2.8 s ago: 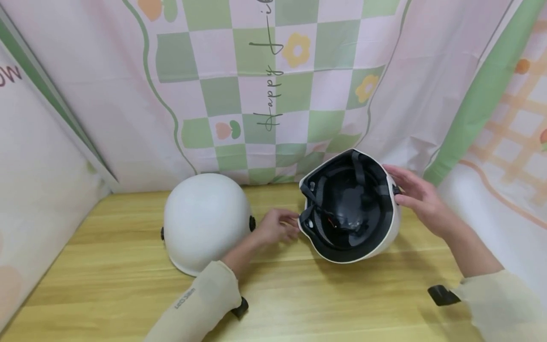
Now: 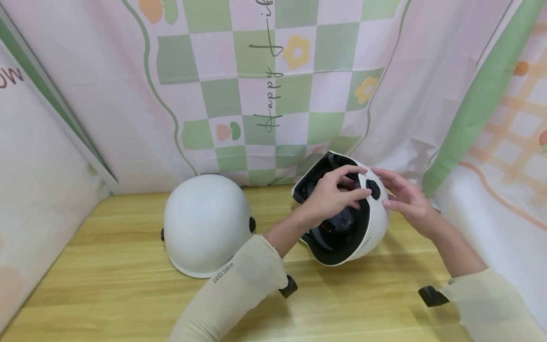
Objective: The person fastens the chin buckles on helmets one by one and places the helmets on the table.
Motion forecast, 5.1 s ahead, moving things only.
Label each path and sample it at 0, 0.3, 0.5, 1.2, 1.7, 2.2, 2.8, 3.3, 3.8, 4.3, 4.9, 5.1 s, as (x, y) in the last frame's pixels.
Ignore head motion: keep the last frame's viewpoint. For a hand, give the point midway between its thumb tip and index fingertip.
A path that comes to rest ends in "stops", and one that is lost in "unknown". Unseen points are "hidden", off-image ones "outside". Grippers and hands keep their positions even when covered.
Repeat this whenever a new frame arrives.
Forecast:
white helmet with black lining: (343, 209) (343, 208) (348, 206) (348, 201) (343, 202) (338, 205) (336, 209) (332, 213) (327, 214) (325, 215) stops
left hand: (380, 182) (375, 177) (365, 170) (325, 169) (313, 175) (306, 182) (309, 192) (314, 196) (311, 197) (308, 198) (306, 203) (305, 202)
right hand: (389, 186) (387, 184) (389, 179) (396, 190) (393, 203) (392, 201) (389, 204) (383, 203) (377, 203) (374, 205) (368, 204) (368, 203)

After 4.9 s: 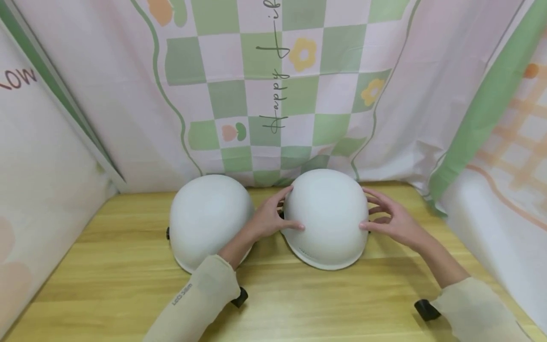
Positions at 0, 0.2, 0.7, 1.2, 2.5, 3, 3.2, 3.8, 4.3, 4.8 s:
left hand: (310, 204) (310, 203) (303, 201) (287, 194) (204, 188) (195, 197) (194, 200) (194, 203) (192, 208) (188, 209)
right hand: (373, 206) (373, 205) (373, 201) (352, 194) (271, 210) (262, 210) (260, 209) (254, 210) (255, 209) (255, 206)

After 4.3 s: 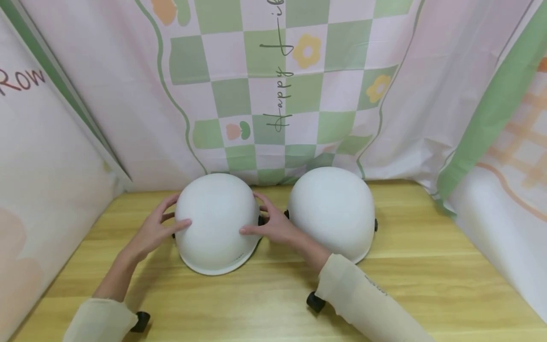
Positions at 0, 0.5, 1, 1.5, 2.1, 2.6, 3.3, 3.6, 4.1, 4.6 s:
white helmet with black lining: (217, 223) (215, 223) (212, 216) (208, 213) (199, 209) (196, 206) (189, 202) (180, 205) stops
left hand: (197, 206) (193, 207) (184, 206) (185, 201) (206, 198) (217, 204) (196, 188) (177, 183) (156, 185) (148, 190)
right hand: (260, 208) (260, 204) (267, 188) (266, 183) (257, 179) (251, 179) (264, 190) (262, 198) (261, 222) (264, 237)

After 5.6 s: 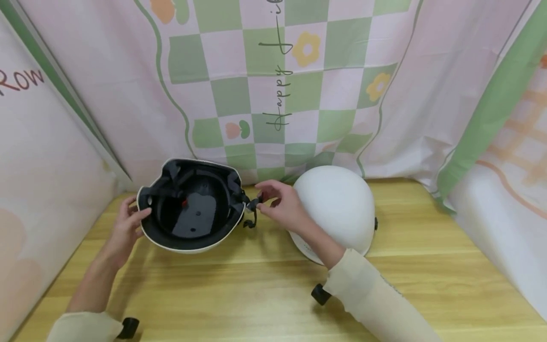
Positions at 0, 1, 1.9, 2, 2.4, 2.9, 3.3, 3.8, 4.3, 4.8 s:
white helmet with black lining: (191, 206) (212, 213) (213, 216) stops
left hand: (158, 204) (184, 197) (206, 212) (205, 211) (214, 204) (215, 205) (212, 197) (211, 204) (211, 199) (212, 199)
right hand: (267, 197) (264, 189) (260, 192) (258, 193) (253, 196) (245, 200) (240, 203) stops

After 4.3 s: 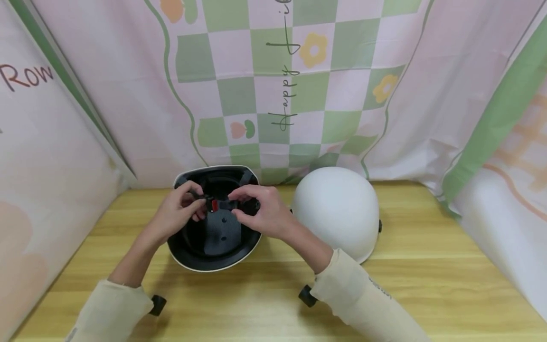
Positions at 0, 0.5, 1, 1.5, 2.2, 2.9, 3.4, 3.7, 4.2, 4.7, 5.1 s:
left hand: (215, 198) (216, 199) (219, 200) (222, 202) (223, 204) (228, 206) (225, 204) (215, 200) (195, 198) (190, 195) (191, 195)
right hand: (242, 205) (242, 203) (236, 206) (237, 204) (237, 206) (235, 207) (235, 207) (238, 204) (245, 204) (253, 200) (268, 183)

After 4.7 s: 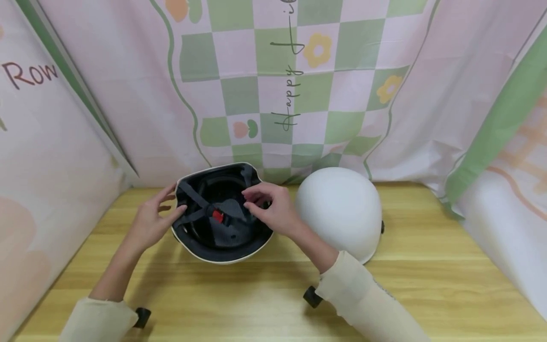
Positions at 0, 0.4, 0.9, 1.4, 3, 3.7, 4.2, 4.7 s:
white helmet with black lining: (223, 213) (225, 213) (223, 214) (221, 217) (212, 213) (212, 214) stops
left hand: (192, 194) (193, 194) (190, 194) (188, 203) (175, 203) (177, 201) stops
right hand: (256, 200) (271, 183) (274, 187) (279, 195) (273, 210) (268, 222) (266, 228) (268, 216)

